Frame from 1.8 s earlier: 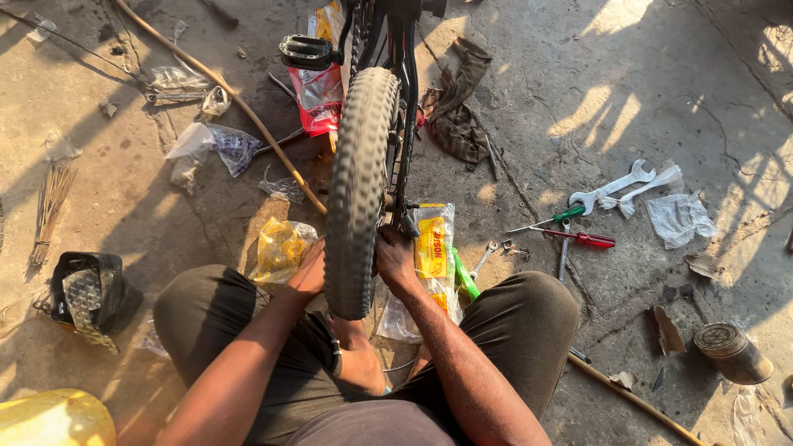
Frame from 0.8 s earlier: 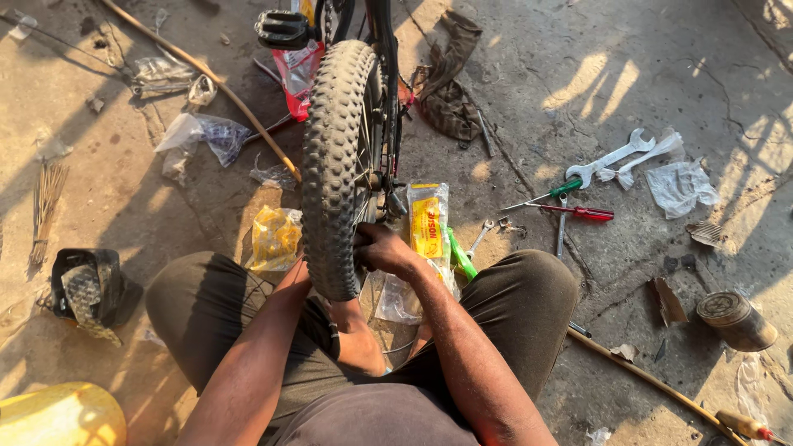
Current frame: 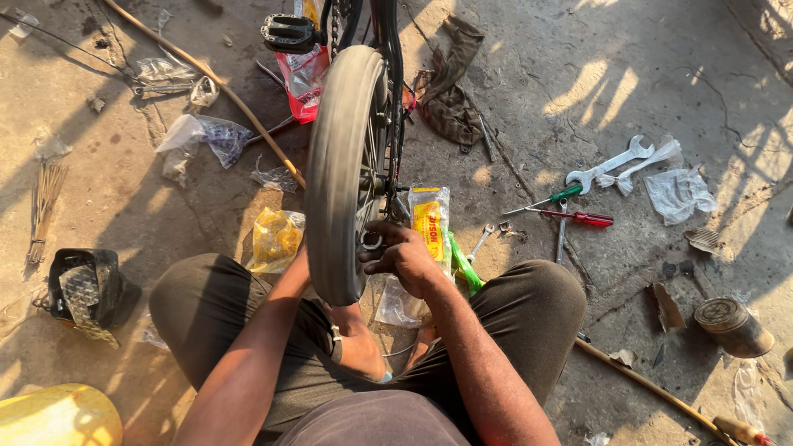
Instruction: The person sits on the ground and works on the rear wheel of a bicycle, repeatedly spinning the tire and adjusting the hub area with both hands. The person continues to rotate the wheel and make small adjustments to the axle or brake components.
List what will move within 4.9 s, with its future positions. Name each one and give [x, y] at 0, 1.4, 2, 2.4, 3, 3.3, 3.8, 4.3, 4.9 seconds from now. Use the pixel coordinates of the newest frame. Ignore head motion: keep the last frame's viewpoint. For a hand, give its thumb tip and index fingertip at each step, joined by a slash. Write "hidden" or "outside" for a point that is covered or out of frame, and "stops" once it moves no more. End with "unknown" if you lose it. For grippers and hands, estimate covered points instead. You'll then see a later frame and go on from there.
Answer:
left hand: [345, 225]/[352, 230] [348, 284]/[312, 243] [362, 262]/[325, 225] [360, 219]/[334, 203] [364, 312]/[341, 290] [363, 315]/[337, 295] [362, 247]/[326, 236] [292, 192]/[311, 194] [329, 262]/[337, 255]
right hand: [377, 254]/[366, 228] [385, 258]/[377, 252] [384, 254]/[377, 251] [383, 253]/[376, 250] [383, 253]/[377, 249] [382, 252]/[377, 247] [381, 252]/[377, 248] [388, 252]/[376, 240] [371, 252]/[374, 238]

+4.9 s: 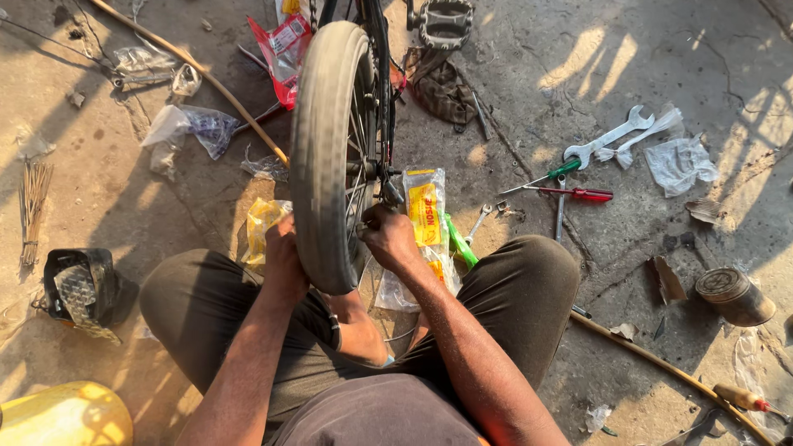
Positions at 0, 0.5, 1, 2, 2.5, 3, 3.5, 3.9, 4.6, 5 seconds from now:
bicycle wheel with knobby tire: [333, 157] [326, 156] [323, 157] [322, 161] [321, 156] [320, 154] [333, 156] [331, 160] [333, 169] [340, 174]
left hand: [320, 244]/[328, 236] [334, 247]/[334, 239] [340, 245]/[340, 236] [329, 235]/[332, 224] [332, 243]/[334, 231] [327, 229]/[334, 218] [324, 227]/[340, 221] [349, 232]/[355, 222] [339, 242]/[346, 234] [295, 230]/[318, 224]
right hand: [364, 231]/[366, 217] [347, 237]/[345, 233] [342, 234]/[337, 230] [344, 249]/[335, 233] [342, 229]/[339, 220] [347, 230]/[340, 228] [352, 210]/[350, 219] [353, 210]/[349, 220] [353, 222]/[348, 225] [354, 212]/[343, 211]

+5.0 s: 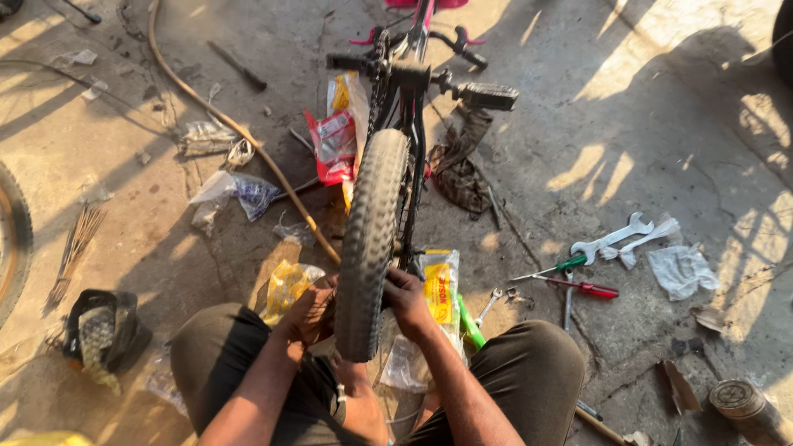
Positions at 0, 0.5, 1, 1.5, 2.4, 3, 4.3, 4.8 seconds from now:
bicycle wheel with knobby tire: [370, 244] [372, 244] [368, 239] [364, 238] [355, 228] [360, 224] [370, 235] [364, 226]
left hand: [324, 290]/[345, 287] [369, 304]/[377, 295] [353, 318]/[363, 314] [356, 305]/[358, 295] [352, 293]/[354, 280] [362, 295]/[367, 284] [364, 306]/[371, 302] [356, 293]/[361, 288]
right hand: [379, 279]/[369, 277] [380, 291]/[374, 293] [375, 309]/[374, 303] [378, 301]/[376, 291] [364, 296]/[370, 290] [379, 289]/[374, 286] [381, 285]/[374, 290] [376, 302]/[374, 298]

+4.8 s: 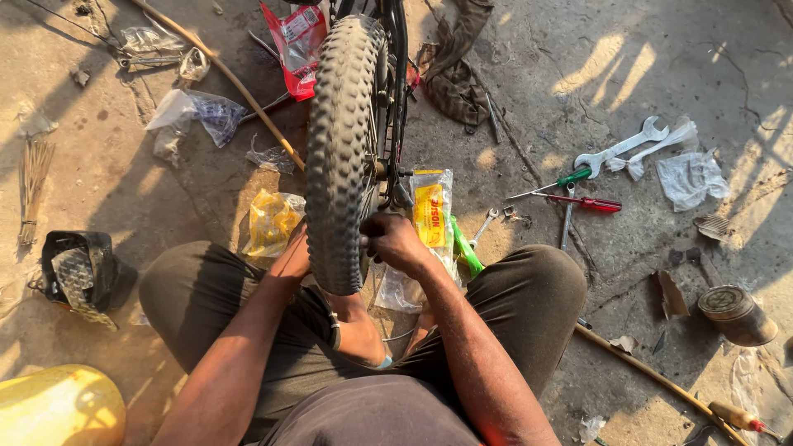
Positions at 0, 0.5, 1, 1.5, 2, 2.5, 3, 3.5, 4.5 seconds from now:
bicycle wheel with knobby tire: [346, 155] [347, 152] [349, 162] [351, 167] [353, 171] [354, 173] [351, 200] [358, 180] [352, 192]
left hand: [343, 229]/[349, 223] [335, 222]/[345, 216] [351, 238]/[358, 232] [350, 248]/[358, 244] [350, 246]/[351, 239] [297, 193]/[299, 183] [362, 201]/[327, 190] [350, 325]/[341, 307] [349, 270]/[311, 261]
right hand: [364, 239]/[362, 235] [356, 220]/[349, 210] [360, 217]/[354, 213] [364, 221]/[358, 219] [351, 263]/[346, 244] [347, 246]/[348, 236] [359, 243]/[360, 242] [384, 239]/[380, 230] [384, 242]/[380, 234]

